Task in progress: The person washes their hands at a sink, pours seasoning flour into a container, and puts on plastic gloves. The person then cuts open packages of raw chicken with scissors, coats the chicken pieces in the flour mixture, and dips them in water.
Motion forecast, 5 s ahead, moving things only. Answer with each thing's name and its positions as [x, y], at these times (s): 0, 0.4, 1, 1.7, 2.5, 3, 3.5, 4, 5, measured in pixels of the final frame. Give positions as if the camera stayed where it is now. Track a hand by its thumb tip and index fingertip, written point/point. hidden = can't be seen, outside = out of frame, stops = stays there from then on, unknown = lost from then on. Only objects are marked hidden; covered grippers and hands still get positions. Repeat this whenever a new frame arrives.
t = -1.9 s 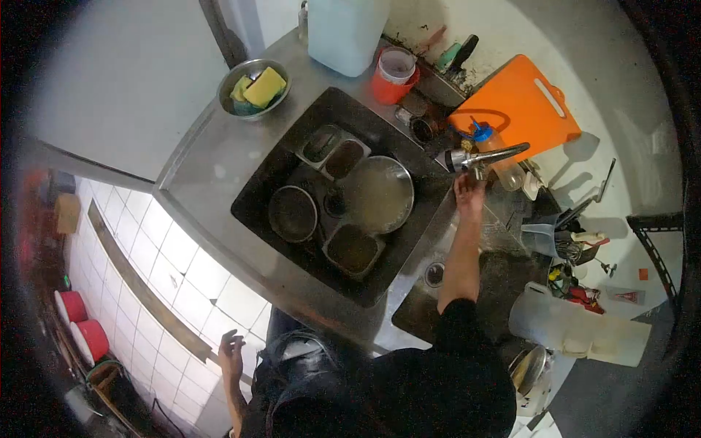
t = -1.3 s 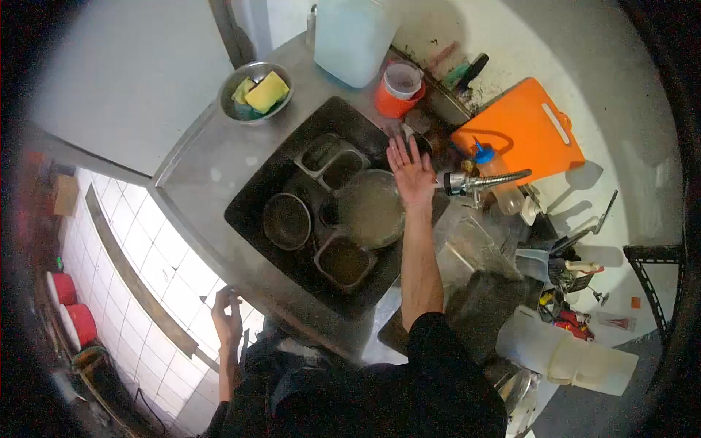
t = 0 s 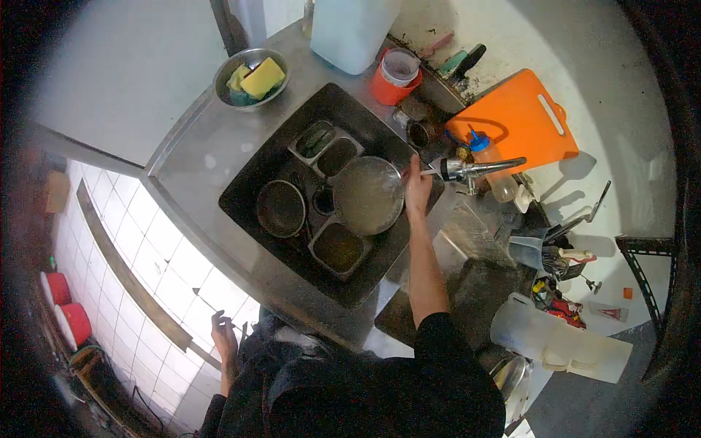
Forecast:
left hand: [225, 319]/[222, 312] [227, 331]/[222, 324] [236, 377]/[228, 372] [212, 429]/[209, 426] outside outside outside outside outside
right hand: [413, 159]/[409, 166] [462, 192]/[471, 186] [450, 178]/[455, 169] [182, 327]/[184, 311] outside/[139, 437] outside/[122, 435] stops

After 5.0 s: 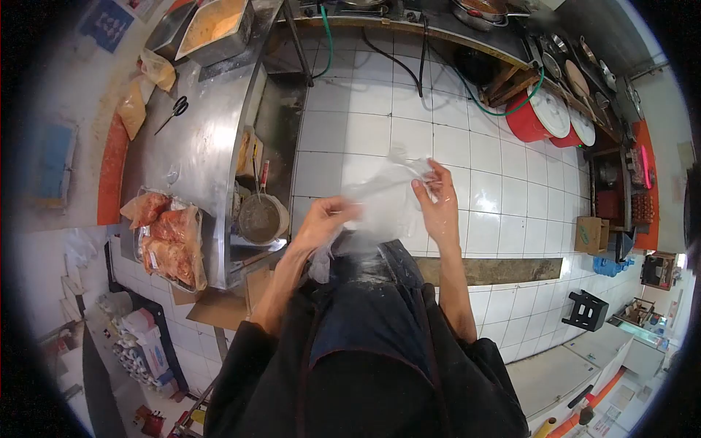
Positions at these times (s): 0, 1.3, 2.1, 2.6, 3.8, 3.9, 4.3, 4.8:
left hand: [358, 213]/[361, 213] [334, 212]/[324, 206] [372, 211]/[372, 208] [385, 217]/[390, 208] [414, 228]/[411, 221] [414, 228]/[411, 222] [410, 240]/[408, 232] [395, 245]/[399, 235]
right hand: [415, 181]/[428, 168] [348, 205]/[349, 193] [398, 196]/[386, 192] [421, 175]/[379, 165] [462, 149]/[429, 118] [470, 154]/[433, 132] [471, 146]/[427, 110] [427, 115]/[386, 95]

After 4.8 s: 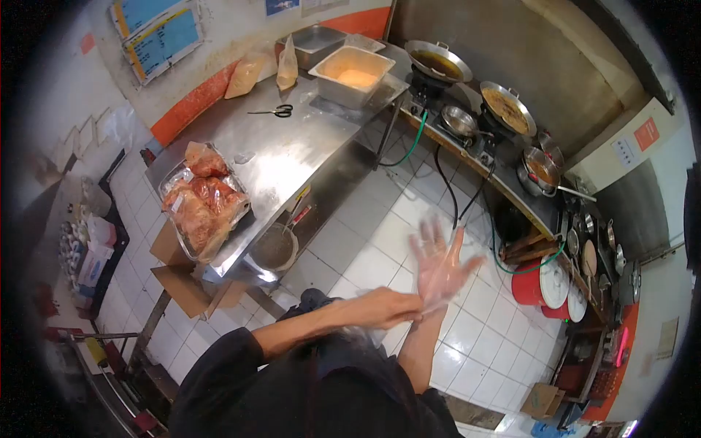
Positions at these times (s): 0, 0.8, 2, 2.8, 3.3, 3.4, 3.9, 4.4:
left hand: [412, 321]/[418, 316] [330, 230]/[338, 226] [375, 242]/[378, 245] [369, 253]/[361, 263] [367, 256]/[363, 266] [368, 256]/[362, 263] [358, 268]/[351, 267] [344, 224]/[366, 216]
right hand: [482, 245]/[460, 220] [408, 265]/[408, 265] [433, 259]/[431, 261] [401, 265]/[405, 264] [397, 261]/[400, 260] [396, 263]/[399, 261] [399, 259]/[406, 254] [366, 265]/[364, 256]

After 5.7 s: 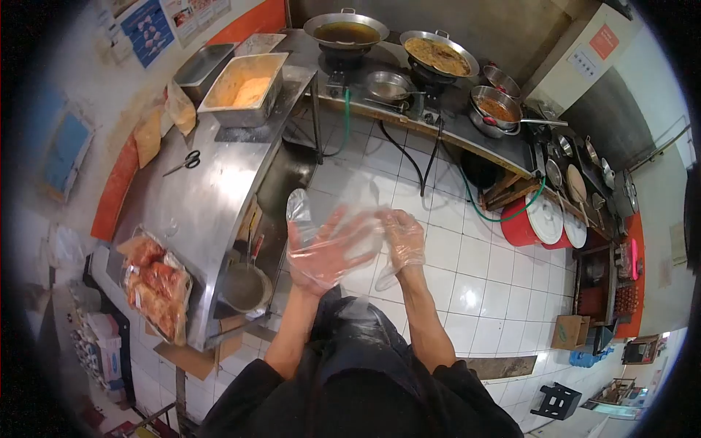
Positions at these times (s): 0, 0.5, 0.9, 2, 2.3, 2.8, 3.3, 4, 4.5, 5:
black-handled scissors: [185, 163] [185, 163] [185, 163] [185, 163] [185, 163] [185, 163] [185, 163] [182, 168] [197, 169] [199, 170]
foil-lined metal tray: [157, 287] [157, 287] [157, 287] [157, 287] [157, 287] [157, 287] [161, 283] [180, 275] stops
bag of pale chicken with white label: [150, 303] [150, 303] [150, 303] [150, 303] [150, 303] [150, 303] [160, 308] [165, 269] [162, 258] [180, 265]
left hand: [291, 220]/[349, 207] [280, 136]/[328, 132] [277, 120]/[302, 107] [201, 104]/[190, 123] [157, 182]/[151, 181] [130, 330]/[134, 333] [193, 315]/[203, 317] [201, 225]/[184, 232] [197, 222]/[188, 224] [208, 245]/[202, 245]
right hand: [382, 213]/[378, 217] [336, 130]/[337, 138] [328, 98]/[332, 100] [267, 121]/[260, 117] [218, 152]/[203, 145] [189, 230]/[187, 233] [187, 253]/[178, 256] [185, 165]/[177, 163] [207, 166]/[201, 165] [200, 169]/[206, 167]

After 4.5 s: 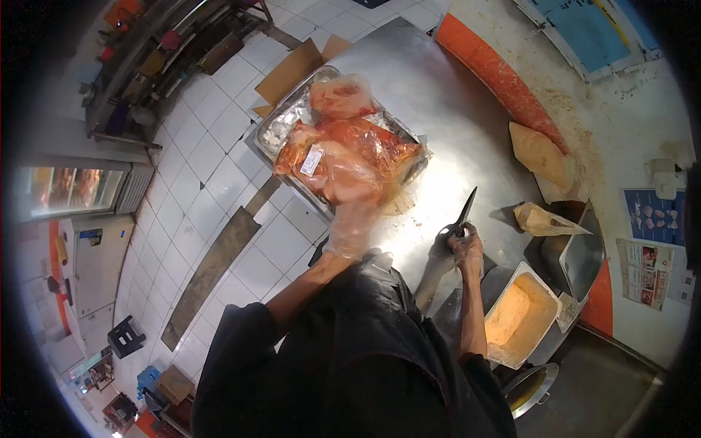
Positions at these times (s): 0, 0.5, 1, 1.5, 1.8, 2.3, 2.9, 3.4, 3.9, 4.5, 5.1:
black-handled scissors: [462, 218] [456, 225] [441, 235] [401, 226] [425, 181] [425, 175] [386, 149] [338, 118] [322, 157] [439, 211] [442, 223]
bag of pale chicken with white label: [332, 172] [333, 173] [340, 186] stops
bag of red marinated chicken: [370, 146] [370, 146] [367, 141] [375, 162] [379, 162] [374, 160] [362, 161] [349, 155] [344, 133] [344, 133] [375, 206]
cut strip of clear plastic: hidden hidden hidden hidden hidden hidden hidden hidden [267, 113] [289, 69] hidden
left hand: [374, 224]/[375, 212] [360, 202]/[362, 195] [417, 167]/[414, 155] [369, 100]/[374, 94] [389, 94]/[392, 95] [377, 101]/[374, 116] [358, 109]/[363, 119] [357, 132]/[358, 129] [268, 123]/[271, 123] [306, 171]/[295, 154] [319, 147]/[317, 145]
right hand: [454, 241]/[462, 229] [451, 238]/[453, 239] [430, 246]/[432, 244] [382, 251]/[413, 221] [406, 222]/[442, 180] [415, 212]/[433, 180] [392, 156]/[398, 152] [353, 149]/[359, 139] [343, 168]/[349, 147] [426, 225]/[436, 221] [351, 194]/[372, 154]

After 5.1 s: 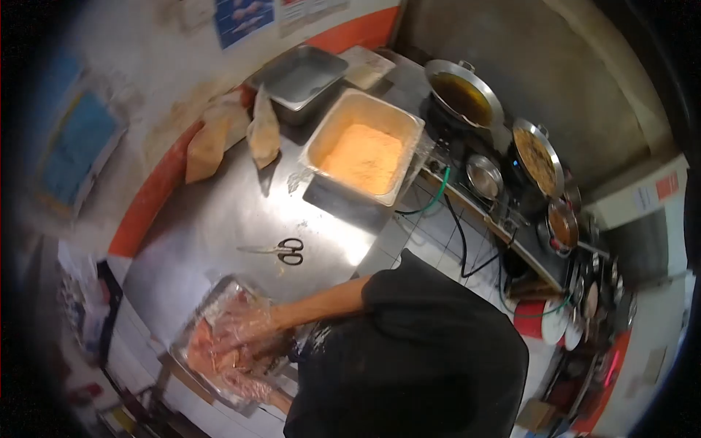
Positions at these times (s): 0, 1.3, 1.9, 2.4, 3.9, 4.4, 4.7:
bag of red marinated chicken: [243, 348] [255, 242] [391, 133] [405, 117] [401, 97] [382, 109] [380, 118]
left hand: [228, 371]/[229, 369] [298, 275]/[281, 243] [368, 169]/[364, 164] [375, 149]/[370, 147] [384, 114]/[386, 113] [392, 130]/[391, 127] [395, 134]/[402, 130]
right hand: [250, 354]/[213, 344] [267, 211]/[266, 201] [395, 141]/[387, 148] [406, 139]/[396, 146] [413, 113]/[408, 125] [397, 103]/[394, 99] [409, 103]/[405, 100]

